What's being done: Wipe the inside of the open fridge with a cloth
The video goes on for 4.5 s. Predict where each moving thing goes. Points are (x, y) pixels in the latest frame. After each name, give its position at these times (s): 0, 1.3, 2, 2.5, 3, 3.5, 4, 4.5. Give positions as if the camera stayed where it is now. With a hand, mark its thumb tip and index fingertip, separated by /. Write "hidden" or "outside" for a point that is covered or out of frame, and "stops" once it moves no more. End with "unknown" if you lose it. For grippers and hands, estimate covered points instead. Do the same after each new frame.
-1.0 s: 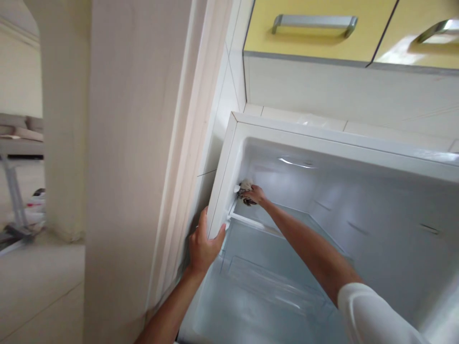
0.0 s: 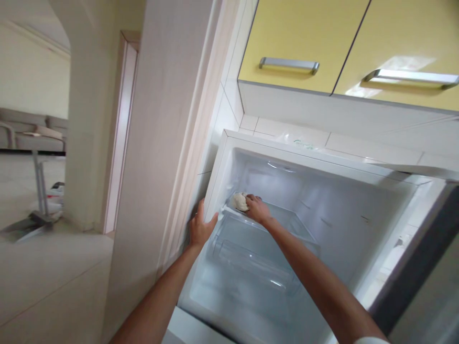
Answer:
beige patterned cloth: (241, 202) (247, 182) (269, 183) (278, 184) (288, 188) (306, 195) (243, 186) (245, 212)
left hand: (215, 213)/(203, 200) (215, 211)/(200, 200) (214, 214)/(198, 203) (214, 213)/(198, 202) (214, 212)/(199, 202) (214, 214)/(203, 208) (214, 214)/(204, 209) (199, 241)/(204, 237)
right hand: (247, 209)/(243, 202) (254, 175)/(256, 173) unknown

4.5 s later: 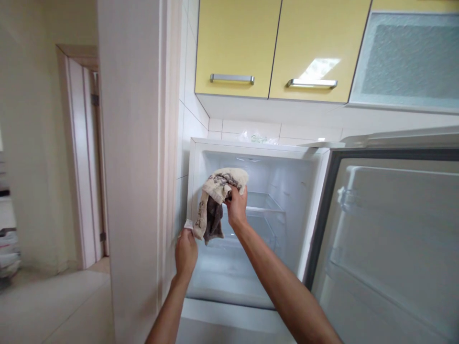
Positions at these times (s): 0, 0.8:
beige patterned cloth: (218, 199) (225, 282)
left hand: (189, 234)/(193, 230) (214, 284)/(232, 277)
right hand: (229, 185)/(233, 181) (245, 275)/(244, 262)

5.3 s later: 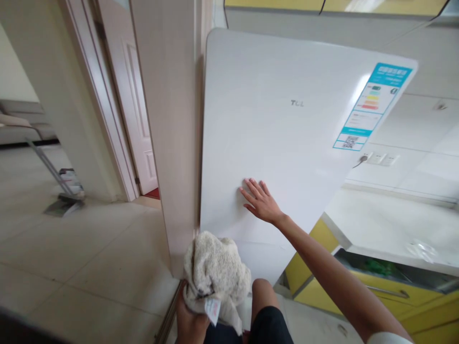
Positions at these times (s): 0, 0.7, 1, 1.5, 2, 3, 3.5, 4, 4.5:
beige patterned cloth: (215, 275) (228, 239) (245, 225) (299, 224) (371, 214) (361, 228) stops
left hand: (207, 290)/(193, 275) (232, 250)/(216, 239) (252, 237)/(236, 223) (300, 253)/(273, 215) unknown
right hand: (245, 203)/(239, 189) (246, 205)/(243, 183) (261, 254)/(267, 207) (306, 237)/(310, 211) (362, 218)/(389, 208) (286, 298)/(289, 277) (262, 321)/(267, 296) stops

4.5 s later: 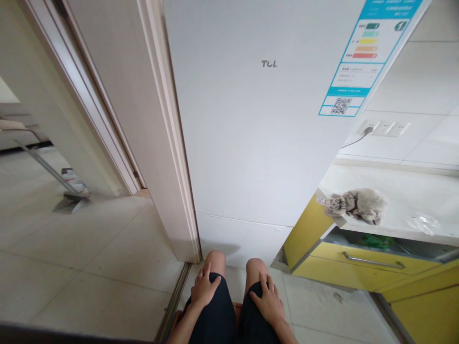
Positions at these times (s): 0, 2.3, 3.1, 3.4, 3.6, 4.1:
beige patterned cloth: (356, 205) (364, 217) (271, 229) (234, 225) (212, 231) (170, 260)
white upper fridge door: (258, 110) (258, 110) (258, 110) (258, 110) (258, 110) (261, 129)
right hand: (255, 294)/(261, 272) (366, 227)/(394, 216) (270, 254)/(292, 217) (229, 262)/(242, 221) (220, 269)/(224, 225) (193, 195)/(188, 188)

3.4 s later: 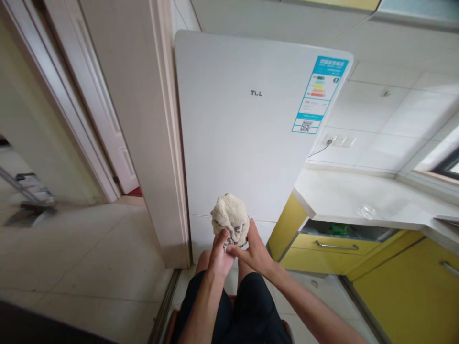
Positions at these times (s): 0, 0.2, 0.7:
beige patterned cloth: (230, 219) (211, 225) (172, 256)
left hand: (226, 230)/(232, 221) (212, 235)/(210, 225) (173, 262)/(160, 253)
right hand: (228, 248)/(237, 215) (221, 255)/(221, 220) (190, 196)/(185, 190)

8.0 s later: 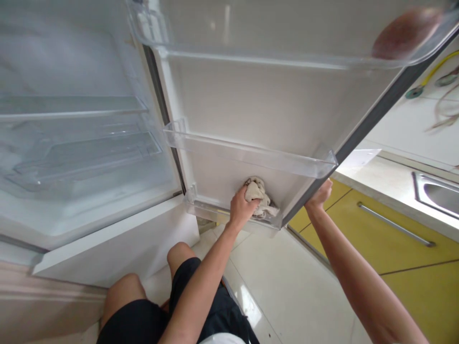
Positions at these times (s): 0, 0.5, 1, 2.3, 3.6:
beige patterned cloth: (258, 197) (189, 164) (248, 171) (258, 207) (142, 172)
white upper fridge door: (262, 105) (272, 106) (276, 105) (275, 102) (275, 122)
left hand: (259, 199)/(254, 190) (191, 163)/(172, 159) (251, 170)/(244, 160) (260, 212)/(264, 209) (134, 176)/(122, 170)
right hand: (328, 177)/(319, 184) (321, 183)/(317, 186) (324, 179)/(318, 186) (326, 176)/(319, 182) (322, 172)/(314, 180)

